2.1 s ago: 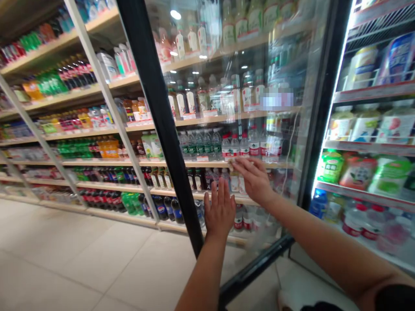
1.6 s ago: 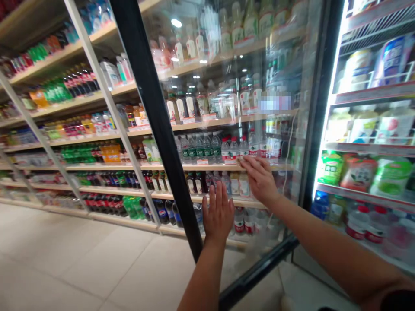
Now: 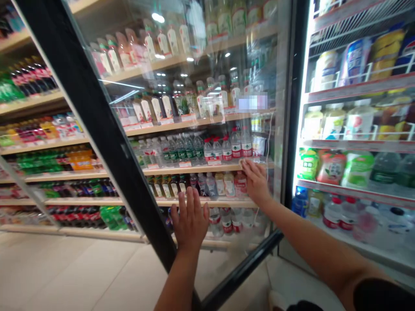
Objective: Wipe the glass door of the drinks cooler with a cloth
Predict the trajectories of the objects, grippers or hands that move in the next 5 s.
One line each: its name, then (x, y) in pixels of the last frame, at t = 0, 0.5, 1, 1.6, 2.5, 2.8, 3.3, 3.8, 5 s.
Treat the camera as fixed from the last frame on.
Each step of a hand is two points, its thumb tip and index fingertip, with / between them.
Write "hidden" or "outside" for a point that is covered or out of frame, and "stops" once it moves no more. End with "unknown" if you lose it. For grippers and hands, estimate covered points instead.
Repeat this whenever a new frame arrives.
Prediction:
small beige cloth: (243, 163) (264, 156) (281, 156) (255, 160) (219, 182) (212, 173) (207, 188) (203, 177) (208, 189)
right hand: (251, 176)/(243, 164) (266, 170)/(262, 157) (278, 165)/(277, 152) (260, 165)/(253, 153) (227, 184)/(215, 177) (223, 178)/(211, 169) (216, 188)/(202, 181) (215, 183)/(200, 177) (217, 189)/(204, 184)

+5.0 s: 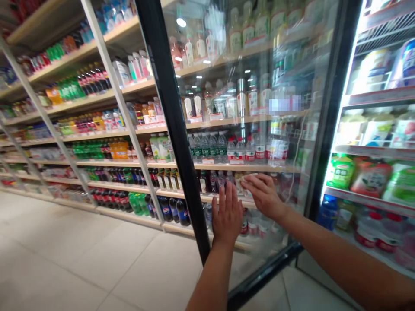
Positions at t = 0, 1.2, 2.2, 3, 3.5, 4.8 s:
small beige cloth: (243, 181) (254, 175) (253, 173) (288, 163) (309, 165) (236, 181)
right hand: (251, 182)/(239, 176) (259, 179)/(250, 171) (262, 179)/(252, 172) (290, 166)/(286, 155) (308, 160)/(306, 152) (243, 186)/(233, 178)

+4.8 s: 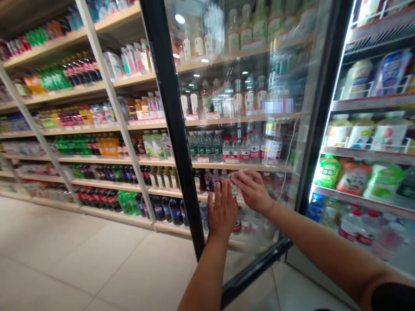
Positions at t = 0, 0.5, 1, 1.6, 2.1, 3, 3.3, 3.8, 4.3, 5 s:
small beige cloth: (232, 178) (234, 161) (238, 148) (241, 170) (246, 181) (248, 181) (245, 155) (234, 166) (241, 179) (248, 146)
right hand: (239, 183)/(229, 175) (241, 168)/(232, 160) (248, 161)/(238, 152) (248, 177)/(240, 167) (250, 188)/(241, 181) (256, 184)/(247, 177) (252, 165)/(243, 158) (242, 173)/(233, 165) (247, 183)/(238, 175) (253, 161)/(247, 149)

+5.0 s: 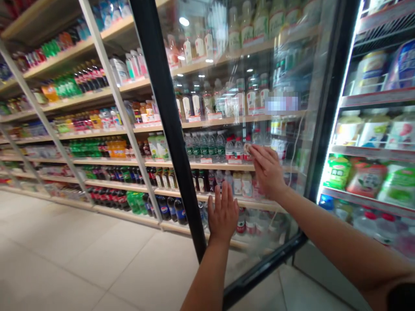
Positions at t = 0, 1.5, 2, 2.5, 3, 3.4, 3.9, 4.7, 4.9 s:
small beige cloth: (250, 149) (250, 182) (270, 173) (285, 155) (299, 139) (262, 133) (234, 145) (232, 146) (235, 177)
right hand: (255, 164)/(248, 152) (258, 183)/(248, 177) (276, 173)/(271, 166) unknown

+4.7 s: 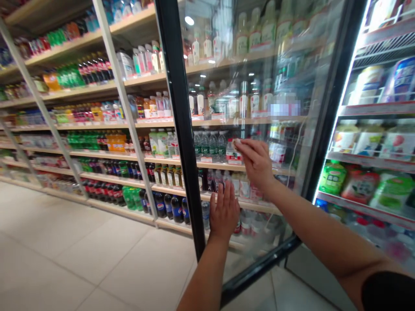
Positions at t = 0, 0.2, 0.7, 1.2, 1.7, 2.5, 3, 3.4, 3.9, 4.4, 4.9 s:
small beige cloth: (236, 145) (238, 176) (249, 170) (266, 153) (282, 158) (299, 153) (261, 163) (252, 159) (242, 184) (246, 179) (258, 158)
right hand: (243, 158)/(234, 151) (247, 174)/(237, 170) (257, 173)/(248, 169) (272, 164)/(266, 158) (284, 164)/(281, 159) (300, 152)/(302, 148) (266, 168)/(260, 162) (256, 169)/(249, 163) (250, 180)/(241, 175) (252, 179)/(242, 176) (264, 168)/(256, 162)

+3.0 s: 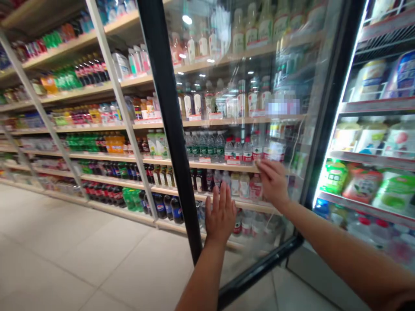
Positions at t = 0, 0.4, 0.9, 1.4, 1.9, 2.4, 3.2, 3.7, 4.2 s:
small beige cloth: (258, 163) (248, 159) (238, 185) (243, 180) (255, 159) (287, 151) (297, 187) (258, 185) (252, 191)
right hand: (263, 168)/(257, 163) (253, 170)/(245, 164) (247, 182)/(237, 176) (248, 180)/(238, 177) (261, 169)/(252, 162) (288, 162)/(282, 155) (295, 189)/(294, 182) (261, 199)/(255, 189) (253, 207)/(247, 198)

